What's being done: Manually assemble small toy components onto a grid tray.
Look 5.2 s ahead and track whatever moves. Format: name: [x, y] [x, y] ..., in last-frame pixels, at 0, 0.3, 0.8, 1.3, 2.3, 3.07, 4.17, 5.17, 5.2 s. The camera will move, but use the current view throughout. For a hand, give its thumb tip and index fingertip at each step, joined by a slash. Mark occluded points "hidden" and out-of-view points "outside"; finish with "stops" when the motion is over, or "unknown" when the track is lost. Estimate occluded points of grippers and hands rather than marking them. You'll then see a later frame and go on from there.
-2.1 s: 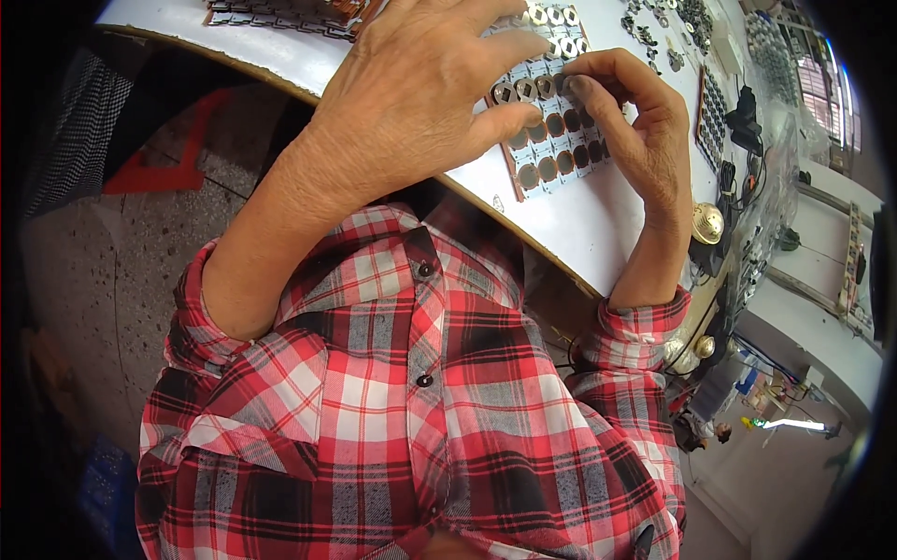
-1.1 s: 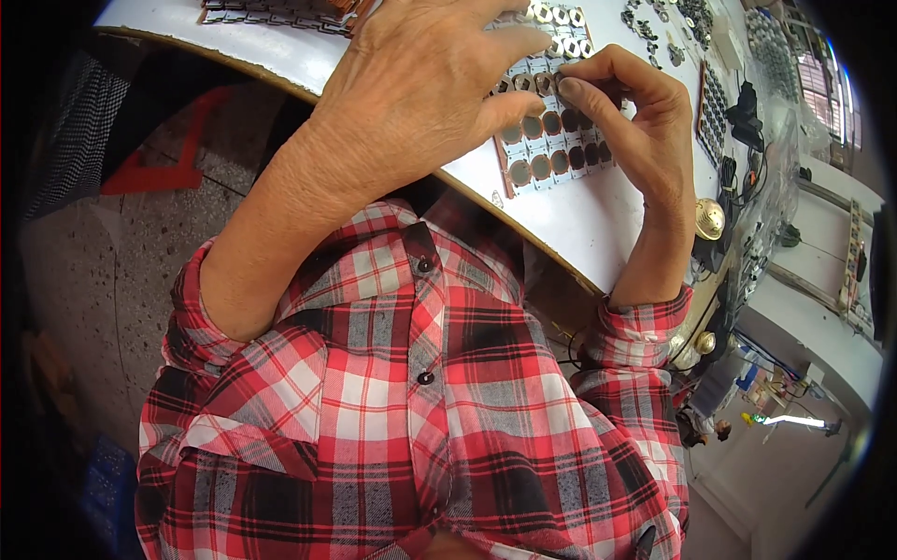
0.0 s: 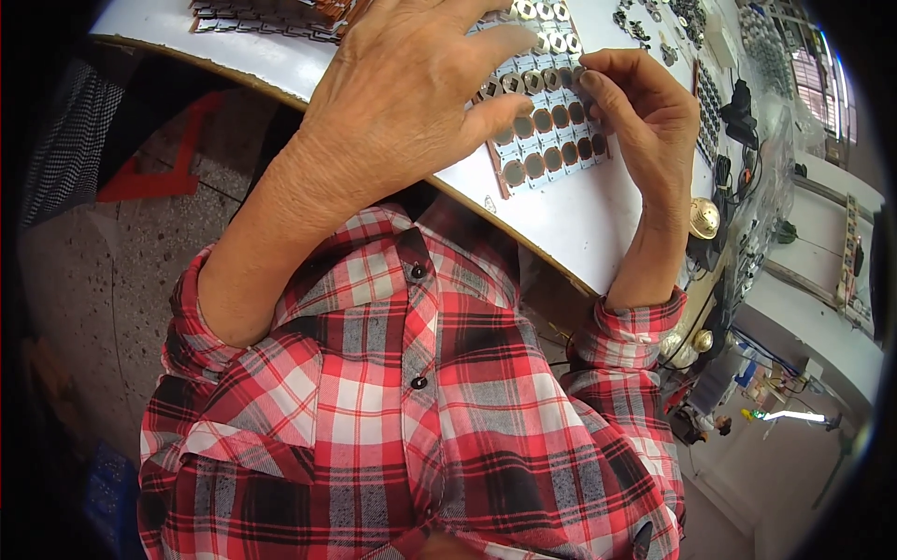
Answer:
round silver metal clip: hidden hidden hidden hidden [627, 74] [627, 80] [584, 82] stops
left hand: [523, 94]/[538, 27] [523, 101]/[532, 27] [529, 100]/[538, 25] [527, 97]/[539, 26] [526, 92]/[542, 30] [535, 101]/[552, 34] [531, 92]/[551, 30] [504, 76]/[511, 21] [505, 77]/[513, 22]
right hand: [587, 76]/[583, 58] [577, 78]/[573, 62] [577, 80]/[577, 64] [579, 85]/[575, 72] [627, 78]/[626, 63] [629, 78]/[619, 57] [590, 83]/[596, 42] [646, 81]/[645, 71] [649, 81]/[645, 72]

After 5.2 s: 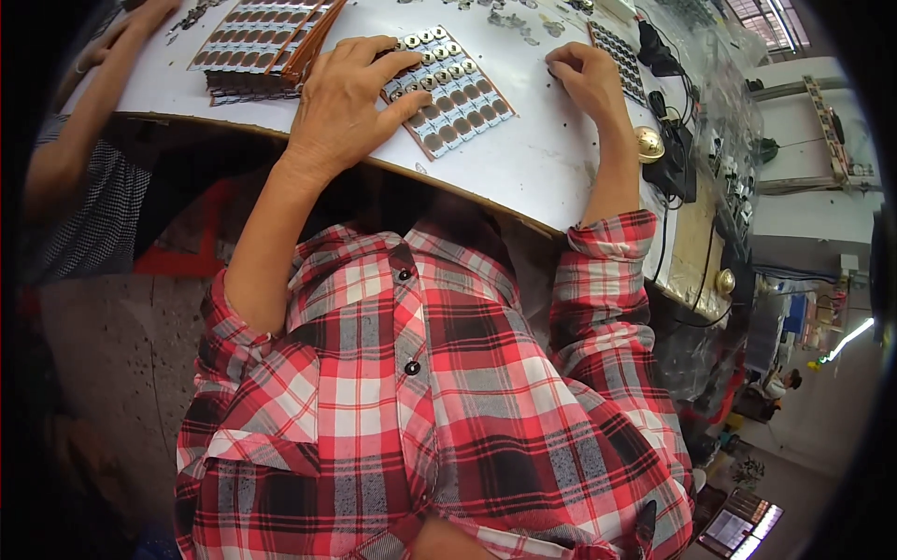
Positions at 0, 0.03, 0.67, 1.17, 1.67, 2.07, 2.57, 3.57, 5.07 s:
round silver metal clip: [552, 70] [554, 69] [547, 64] hidden hidden hidden hidden [521, 58] [449, 106]
left hand: [420, 95]/[411, 55] [422, 95]/[412, 55] [417, 102]/[409, 62] [426, 125]/[411, 57] unknown
right hand: [554, 60]/[551, 53] [557, 59]/[553, 53] [548, 64]/[553, 69] [550, 83]/[555, 87] [534, 57]/[531, 46] [524, 65]/[521, 57] [530, 73]/[528, 60] [526, 59]/[522, 54] [463, 105]/[455, 98]

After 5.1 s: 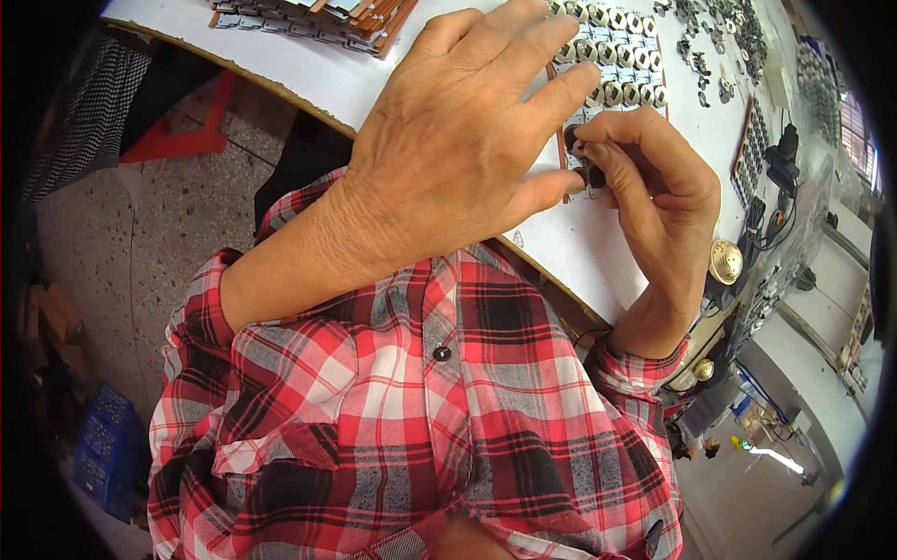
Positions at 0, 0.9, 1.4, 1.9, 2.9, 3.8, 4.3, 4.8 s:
round silver metal clip: [580, 148] [563, 133] stops
round silver metal clip: hidden hidden hidden hidden hidden hidden [676, 101] [691, 119]
left hand: [544, 169]/[575, 64] [531, 163]/[557, 73] [531, 156]/[554, 72] [519, 149]/[549, 69] unknown
right hand: [593, 144]/[588, 129] [690, 107]/[691, 77] [712, 116]/[713, 87] [713, 104]/[717, 133] [702, 113]/[688, 113] [710, 127]/[700, 108] [681, 125]/[677, 105] [696, 121]/[693, 99]

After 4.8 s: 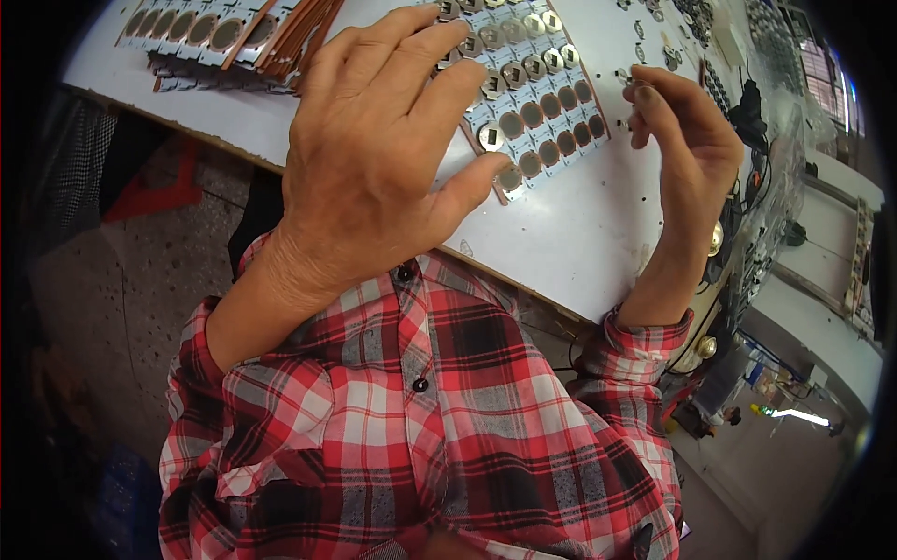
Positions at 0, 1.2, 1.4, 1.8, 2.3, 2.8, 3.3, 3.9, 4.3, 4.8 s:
round silver metal clip: [632, 92] [522, 131] [518, 125] [518, 134] [507, 125] stops
round silver metal clip: hidden hidden hidden hidden hidden [639, 119] [640, 119] [531, 127] [528, 119] [521, 120]
right hand: [639, 94]/[632, 72] [538, 125]/[530, 110] [536, 128]/[530, 112] [531, 134]/[525, 114] [604, 115]/[599, 90] [649, 118]/[649, 119] [643, 114]/[641, 99] [550, 121]/[543, 100] [544, 120]/[538, 102] [667, 109]/[665, 93]

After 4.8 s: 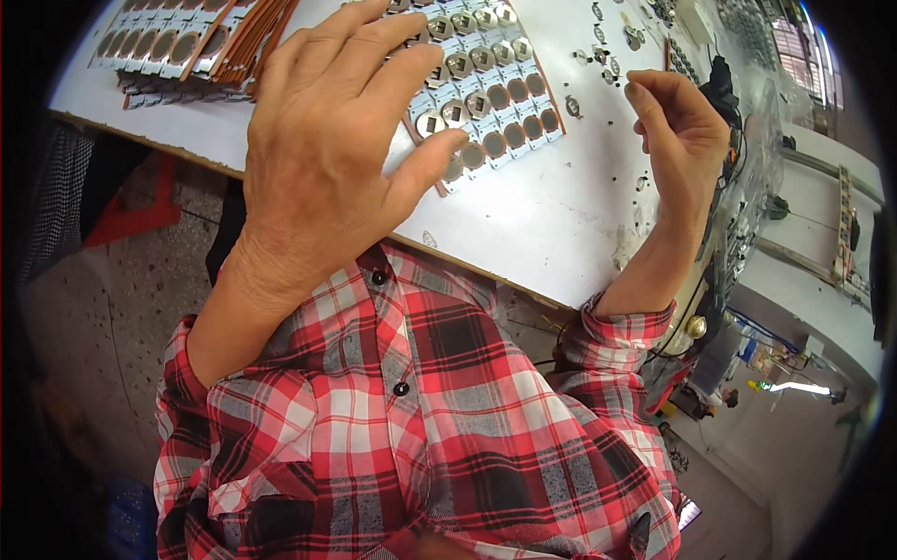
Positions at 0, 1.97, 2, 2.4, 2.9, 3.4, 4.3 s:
round silver metal clip: hidden hidden hidden hidden [587, 49] [532, 93] [518, 90]
left hand: [441, 132]/[463, 47] [470, 148]/[488, 91] [470, 148]/[488, 91] [471, 157]/[488, 96] [470, 174]/[492, 108] [479, 157]/[498, 87] [478, 156]/[493, 79]
right hand: [633, 88]/[629, 72] [519, 97]/[513, 80] [517, 95]/[513, 78] [515, 105]/[512, 91] [587, 58]/[584, 45] [546, 90]/[536, 69] [536, 89]/[534, 70]

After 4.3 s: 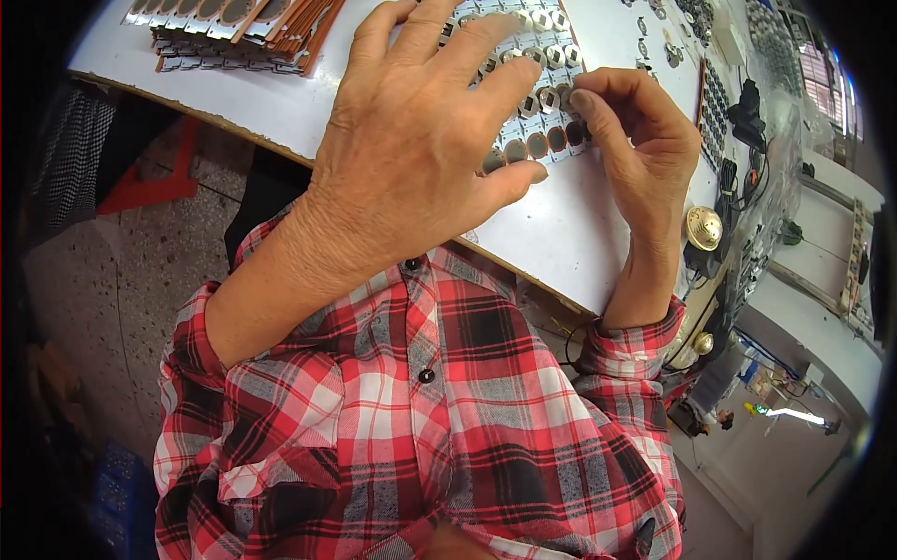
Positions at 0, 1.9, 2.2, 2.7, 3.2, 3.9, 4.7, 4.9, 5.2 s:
round silver metal clip: hidden [660, 89] [644, 88] [634, 85] [634, 94] [581, 92] [574, 92] [573, 81] [573, 81]
left hand: [522, 158]/[546, 85] [525, 181]/[559, 97] [523, 170]/[556, 85] [494, 154]/[526, 67] [491, 154]/[518, 67] [495, 158]/[525, 70] [504, 165]/[553, 96] [486, 148]/[540, 82] [494, 144]/[529, 70]
right hand: [581, 98]/[580, 79] [662, 90]/[659, 71] [657, 96]/[645, 67] [641, 82]/[624, 74] [632, 100]/[628, 83] [586, 94]/[585, 74] [577, 102]/[566, 81] [583, 113]/[585, 72] [668, 196]/[674, 180]

